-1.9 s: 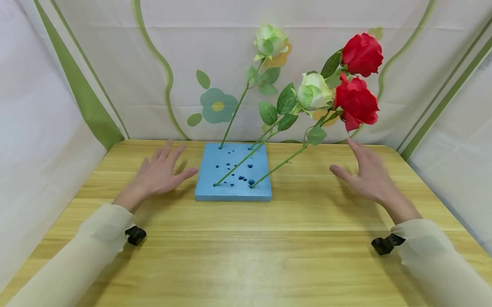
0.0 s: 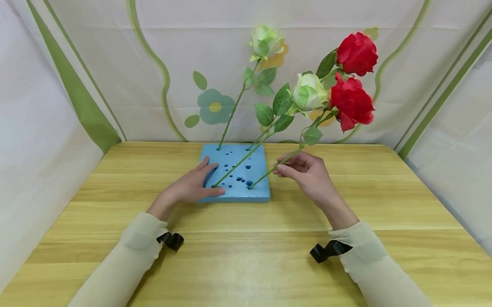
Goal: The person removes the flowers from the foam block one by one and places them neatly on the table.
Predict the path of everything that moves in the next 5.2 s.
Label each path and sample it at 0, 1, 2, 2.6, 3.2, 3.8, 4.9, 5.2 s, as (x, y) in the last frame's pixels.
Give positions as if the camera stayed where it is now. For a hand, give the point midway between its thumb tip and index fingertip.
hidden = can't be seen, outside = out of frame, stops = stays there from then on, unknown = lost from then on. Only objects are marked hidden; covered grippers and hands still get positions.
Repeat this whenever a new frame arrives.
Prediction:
red rose with green stem: (313, 136) (313, 135) (329, 132) (331, 136) (333, 140) (326, 156) (312, 170) (310, 171)
right hand: (280, 166) (287, 161) (302, 151) (316, 146) (325, 147) (326, 152) (311, 174) (310, 173)

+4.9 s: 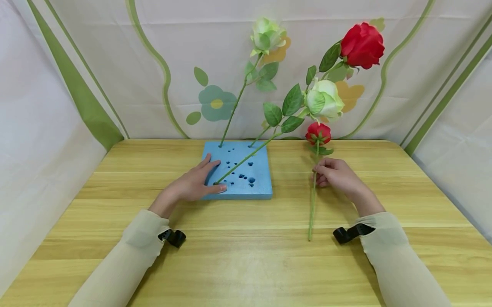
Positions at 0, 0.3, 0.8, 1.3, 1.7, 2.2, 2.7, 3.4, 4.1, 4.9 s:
right hand: (315, 170) (313, 169) (315, 170) (316, 169) (316, 168) (314, 168) (316, 164) (302, 151) (274, 156) (266, 158)

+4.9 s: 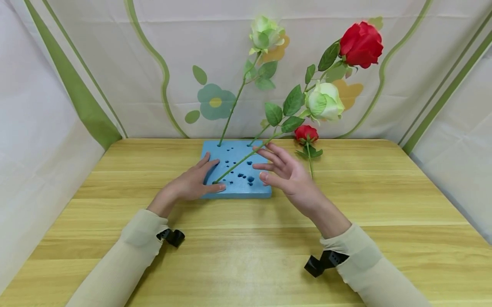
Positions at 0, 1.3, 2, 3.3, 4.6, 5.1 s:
pale green rose with leafy stem: (280, 133) (286, 152) (290, 162) (291, 160) (291, 160) (301, 153)
right hand: (265, 158) (260, 163) (261, 167) (264, 167) (264, 167) (275, 160)

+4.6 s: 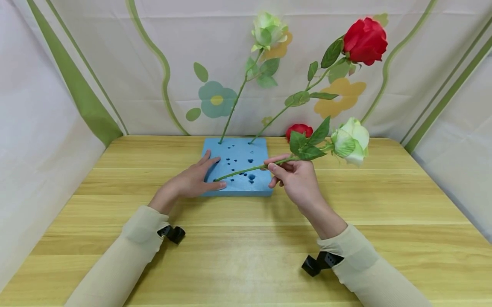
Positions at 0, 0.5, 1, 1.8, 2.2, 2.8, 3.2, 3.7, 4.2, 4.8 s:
pale green rose with leafy stem: (293, 158) (302, 151) (325, 142) (337, 137) (339, 136) (341, 137) (342, 137) (342, 138) (337, 144) (333, 149)
right hand: (266, 165) (277, 158) (301, 144) (318, 138) (321, 138) (326, 140) (328, 140) (329, 144) (330, 150) (330, 152)

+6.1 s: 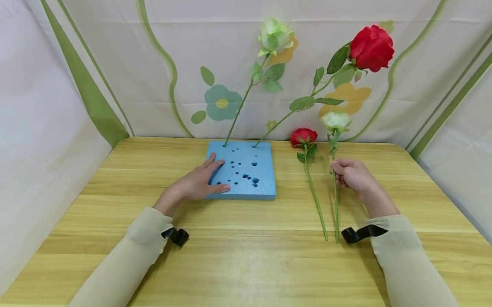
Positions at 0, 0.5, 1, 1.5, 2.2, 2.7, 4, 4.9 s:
pale green rose with leafy stem: (334, 166) (329, 173) (328, 175) (328, 175) (330, 175) (335, 148) stops
right hand: (331, 168) (327, 173) (326, 176) (327, 177) (332, 170) (334, 160) (294, 122) (286, 114)

